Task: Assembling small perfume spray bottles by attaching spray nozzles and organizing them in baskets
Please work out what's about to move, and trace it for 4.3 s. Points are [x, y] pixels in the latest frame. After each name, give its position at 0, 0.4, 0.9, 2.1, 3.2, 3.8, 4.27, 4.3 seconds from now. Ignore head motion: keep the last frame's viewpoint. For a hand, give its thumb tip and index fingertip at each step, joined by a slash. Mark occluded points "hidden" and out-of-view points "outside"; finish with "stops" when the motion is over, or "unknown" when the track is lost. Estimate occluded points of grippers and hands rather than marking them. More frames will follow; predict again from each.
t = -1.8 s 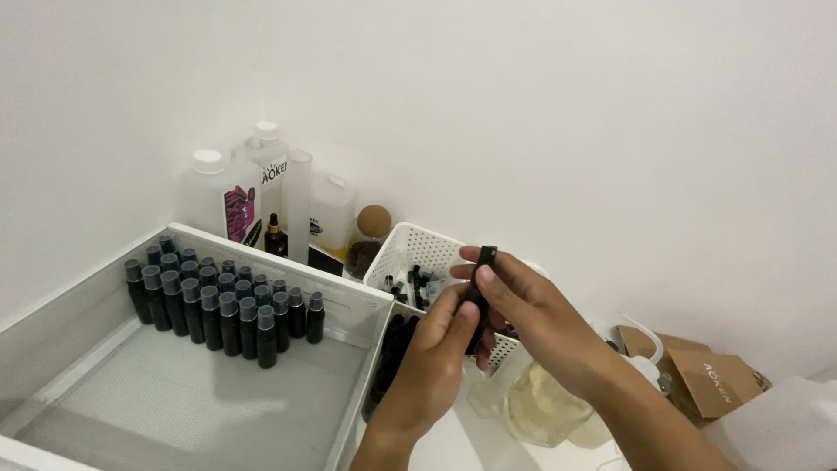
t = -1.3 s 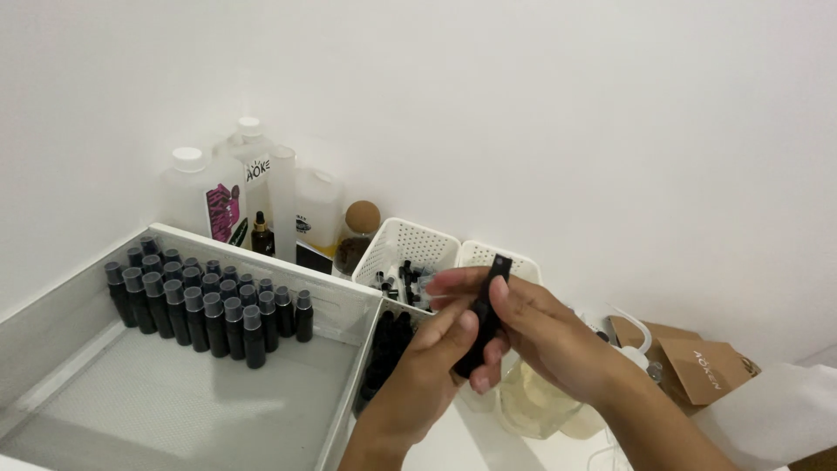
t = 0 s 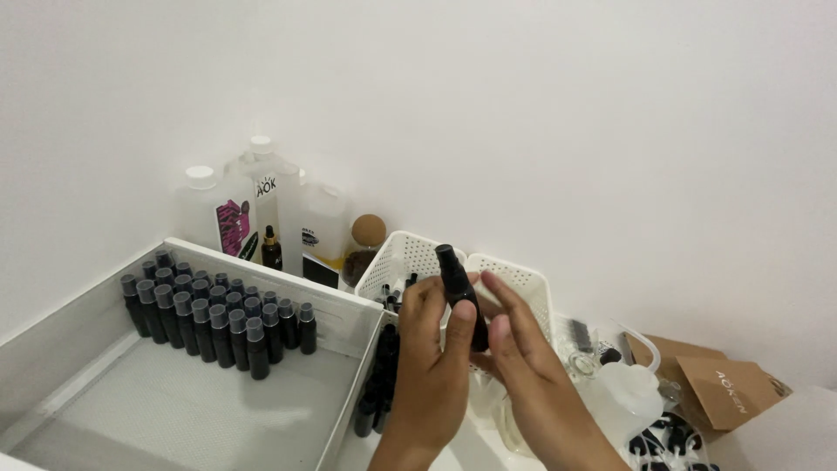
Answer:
black spray bottle: [462, 297] [550, 321] [596, 313] [603, 308] [513, 328] [559, 337] [404, 301] [393, 299]
small clear spray cap: hidden hidden hidden hidden [540, 287] [565, 310] [404, 257] [390, 256]
left hand: [468, 306]/[479, 283] [467, 307]/[477, 291] [442, 272]/[446, 273] [389, 296]/[390, 285] [529, 292]/[533, 271] [540, 275]/[558, 327] [390, 218]/[398, 246] [382, 221]/[387, 246]
right hand: [493, 320]/[479, 276] [546, 358]/[541, 324] [606, 350]/[585, 333] [613, 352]/[595, 327] [523, 364]/[516, 349] [517, 368]/[554, 354] [578, 343]/[589, 345] [577, 343]/[588, 345]

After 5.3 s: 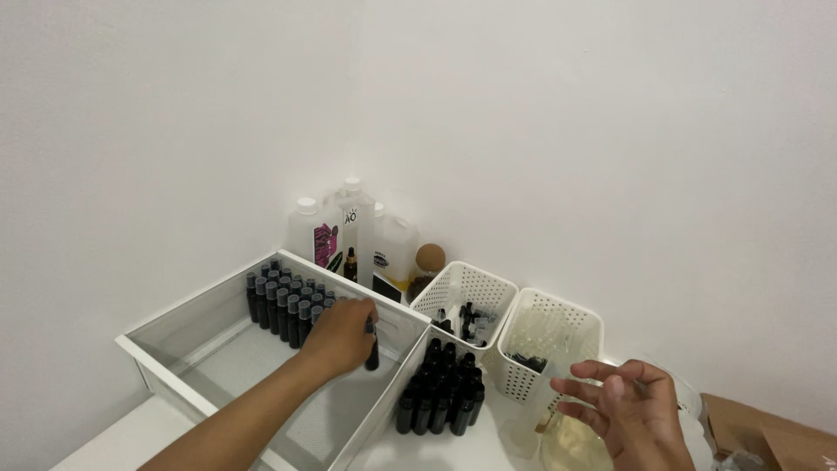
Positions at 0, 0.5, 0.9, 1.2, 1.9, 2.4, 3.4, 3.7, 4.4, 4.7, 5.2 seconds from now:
clear glass perfume bottle: [573, 440] [573, 440] [573, 440] [573, 440] [573, 440] [540, 424] [521, 463] [532, 455] [504, 437] [496, 432] [501, 430]
left hand: [369, 338]/[372, 325] [347, 346]/[357, 321] [365, 324]/[377, 299] [514, 409]/[507, 396] outside/[509, 447] outside/[507, 453] outside/[509, 447] outside/[511, 451] stops
right hand: [617, 381]/[621, 376] [620, 380]/[622, 376] [646, 380]/[645, 371] [697, 386]/[680, 374] [599, 470]/[627, 399] [578, 468]/[619, 428] outside/[661, 445] outside/[669, 427] outside/[598, 389] [599, 467]/[590, 378] [609, 463]/[590, 376]

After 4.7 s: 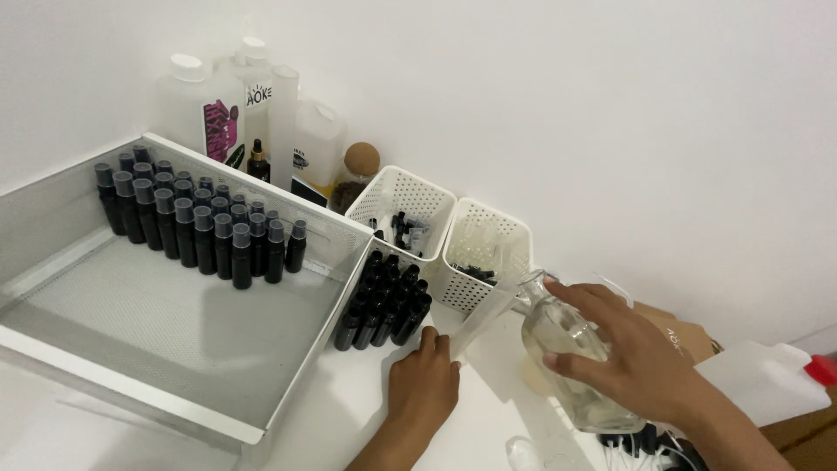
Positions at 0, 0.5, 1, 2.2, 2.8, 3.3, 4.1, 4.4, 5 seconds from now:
clear glass perfume bottle: [578, 358] [588, 356] [593, 356] [597, 355] stops
right hand: [551, 359]/[544, 280] [560, 355]/[543, 278] [565, 354]/[544, 279] [567, 351]/[546, 278] stops

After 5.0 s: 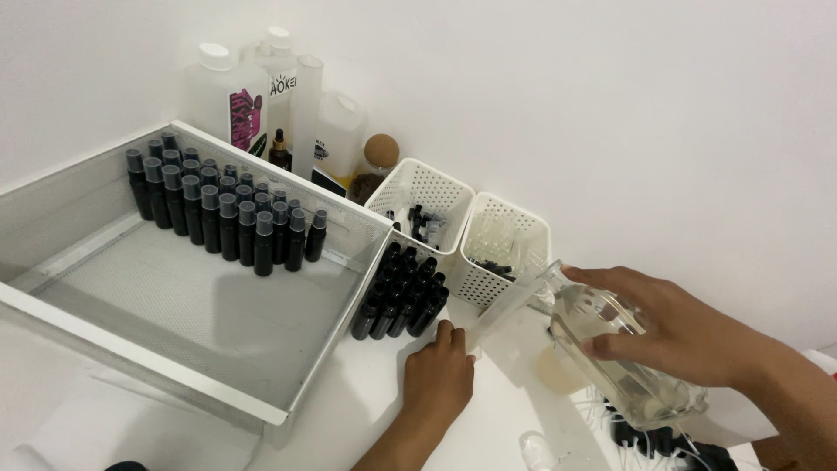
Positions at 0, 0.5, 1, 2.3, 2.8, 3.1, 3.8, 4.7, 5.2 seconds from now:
clear glass perfume bottle: [621, 352] [621, 351] [620, 350] [533, 347] [533, 341] stops
plastic squeeze wash bottle: [562, 369] [562, 369] [562, 369] [562, 369] [562, 369] [562, 369] [628, 353] [630, 361] [639, 361]
right hand: [590, 345]/[565, 271] [589, 344]/[564, 270] [590, 343]/[565, 271] [529, 364]/[562, 304] [532, 361]/[582, 327] [632, 348]/[668, 355] [600, 371]/[640, 326] [610, 390]/[649, 331] [617, 389]/[652, 332]

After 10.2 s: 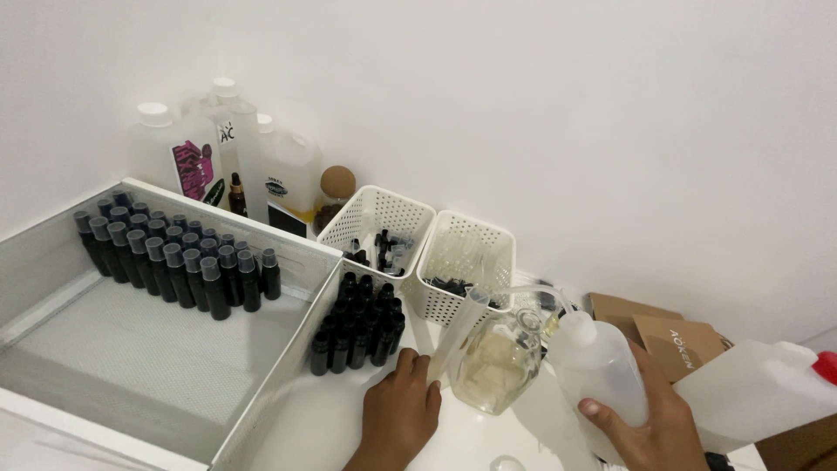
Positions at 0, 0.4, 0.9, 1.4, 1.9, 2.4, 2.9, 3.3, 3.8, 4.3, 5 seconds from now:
plastic squeeze wash bottle: [596, 377] [596, 377] [610, 370] [564, 368] [526, 363] stops
clear graduated cylinder: [455, 335] [455, 335] [455, 335] [455, 335] [455, 335] [455, 335] [461, 334] [525, 373] [537, 375] [525, 363] [518, 358]
small clear beaker: [506, 464] [506, 464] [506, 464] [506, 464] [506, 464] [465, 420] [407, 355] [412, 356] [433, 361] stops
left hand: [436, 385]/[425, 370] [437, 385]/[426, 370] [438, 386]/[426, 368] [428, 380]/[429, 357] [427, 371]/[429, 365] [479, 453]/[457, 373] [424, 375]/[396, 329] [424, 382]/[403, 335] [442, 387]/[424, 338] [439, 388]/[420, 333] [439, 384]/[418, 332]
right hand: [588, 403]/[615, 338] [588, 403]/[616, 338] [591, 390]/[632, 339] [549, 386]/[596, 345] outside/[580, 438] [465, 427]/[489, 380] [445, 324]/[471, 303] [519, 348]/[525, 319] [521, 375]/[523, 331] [500, 366]/[494, 329] [487, 360]/[474, 327]

